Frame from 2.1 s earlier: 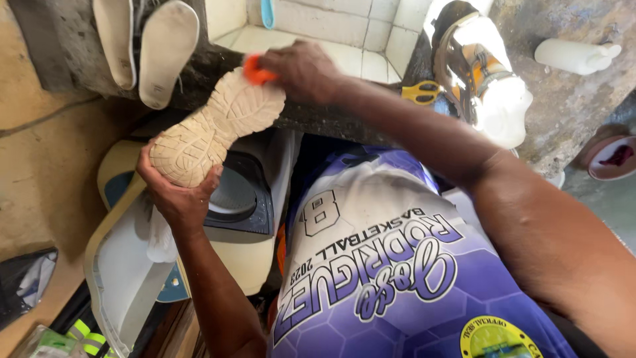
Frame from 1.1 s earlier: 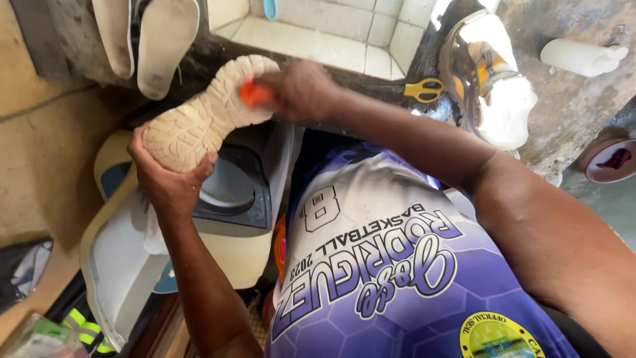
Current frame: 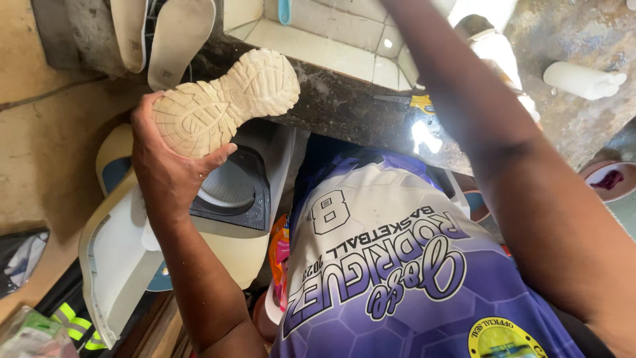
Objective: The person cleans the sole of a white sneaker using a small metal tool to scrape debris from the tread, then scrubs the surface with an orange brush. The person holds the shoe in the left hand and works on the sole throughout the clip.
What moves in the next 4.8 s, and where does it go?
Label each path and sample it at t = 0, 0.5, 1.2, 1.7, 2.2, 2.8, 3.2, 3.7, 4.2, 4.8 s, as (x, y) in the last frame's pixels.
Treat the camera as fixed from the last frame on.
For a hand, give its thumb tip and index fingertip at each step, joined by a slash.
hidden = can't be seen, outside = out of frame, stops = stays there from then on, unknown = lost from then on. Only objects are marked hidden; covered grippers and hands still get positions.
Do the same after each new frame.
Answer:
white sneaker with cream treaded sole: (225, 102) (219, 104) (215, 122) (221, 120) (224, 106) (231, 95) (219, 101) (239, 108) (237, 114) (216, 107)
orange scrub brush: hidden (266, 66) (235, 89) (222, 88) (258, 85) (224, 141) (238, 118) (206, 45) (204, 103) (231, 85)
left hand: (236, 146)/(159, 94) (232, 144)/(156, 85) (239, 154)/(179, 90) (249, 150)/(187, 87) (246, 145)/(185, 71) (231, 131)/(169, 71) (231, 142)/(172, 73) (249, 148)/(197, 72) (258, 143)/(228, 90) (243, 142)/(171, 75)
right hand: (245, 43)/(246, 26) (268, 94)/(270, 75) (225, 107)/(224, 73) (222, 116)/(217, 87) (232, 115)/(233, 83) (233, 150)/(231, 125) (239, 142)/(234, 116) (203, 82)/(199, 42) (196, 129)/(189, 88) (252, 112)/(256, 87)

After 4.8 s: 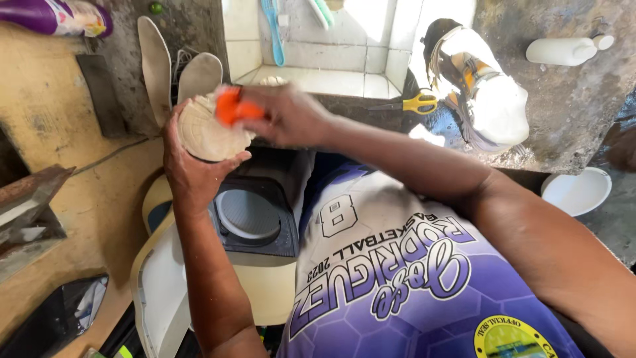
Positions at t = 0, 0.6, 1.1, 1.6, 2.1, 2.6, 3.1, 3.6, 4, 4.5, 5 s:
white sneaker with cream treaded sole: (225, 123) (232, 126) (243, 112) (230, 115) (231, 117) (229, 115) (237, 128) (230, 126) (239, 123) (237, 125) (236, 128)
orange scrub brush: (237, 107) (242, 59) outside (238, 65) (272, 92) (261, 103) (285, 100) (260, 98) (303, 51) (311, 43) (311, 43)
yellow-handled scissors: (414, 103) (414, 103) (414, 103) (414, 103) (414, 103) (414, 103) (414, 103) (414, 103) (414, 103) (375, 104) (328, 104)
left hand: (251, 152)/(186, 101) (241, 161)/(178, 129) (251, 146)/(183, 102) (243, 141)/(177, 100) (246, 138)/(179, 103) (247, 147)/(181, 110) (246, 157)/(181, 120) (251, 155)/(184, 121) (255, 161)/(187, 125) (255, 161)/(191, 125) (256, 160)/(189, 117)
right hand: (257, 127)/(259, 106) (258, 29)/(258, 9) (198, 21)/outside (244, 97)/(241, 67) (258, 117)/(253, 98) (267, 122)/(265, 106) (271, 119)/(277, 102) (270, 113)/(260, 93) (303, 56)/(308, 39) (378, 99)/(380, 90) (367, 99)/(370, 98)

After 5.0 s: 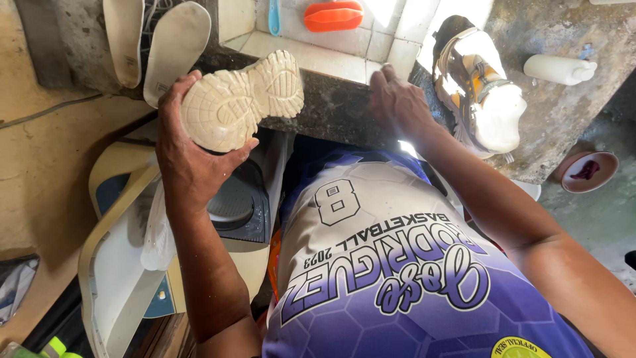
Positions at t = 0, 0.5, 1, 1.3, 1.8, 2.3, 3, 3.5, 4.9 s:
white sneaker with cream treaded sole: (241, 100) (254, 96) (258, 95) (258, 94) (261, 91) (268, 86) (271, 86) (245, 87) (232, 90)
yellow-handled scissors: (344, 84) (291, 81) (296, 86) (326, 82) (374, 77) (373, 63) (374, 60) (289, 66) (385, 109)
left hand: (258, 140)/(189, 79) (269, 136)/(216, 61) (270, 138)/(220, 62) (272, 135)/(220, 70) (281, 133)/(230, 66) (281, 131)/(237, 58) (281, 129)/(238, 53) (261, 130)/(202, 61) (238, 136)/(164, 83)
right hand: (373, 88)/(376, 88) (297, 82)/(299, 78) (288, 85)/(296, 79) (293, 81)/(298, 76) (295, 80)/(286, 75) (301, 84)/(294, 78) (301, 78)/(296, 74) (292, 73)/(295, 70) (336, 65)/(341, 48)

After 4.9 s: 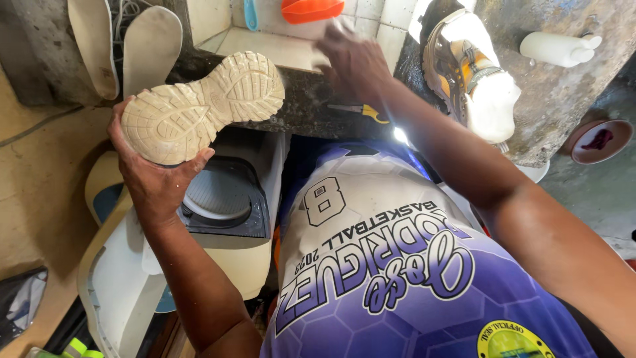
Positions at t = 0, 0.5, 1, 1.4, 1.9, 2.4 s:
white sneaker with cream treaded sole: (204, 106) (193, 115) (192, 105) (200, 99) (200, 120) (201, 119)
orange scrub brush: (312, 10) (293, 21) (274, 31) (259, 39) (228, 108) (234, 120)
left hand: (214, 152)/(133, 106) (208, 157)/(129, 122) (214, 142)/(125, 105) (219, 143)/(128, 102) (221, 149)/(138, 104) (213, 153)/(141, 113)

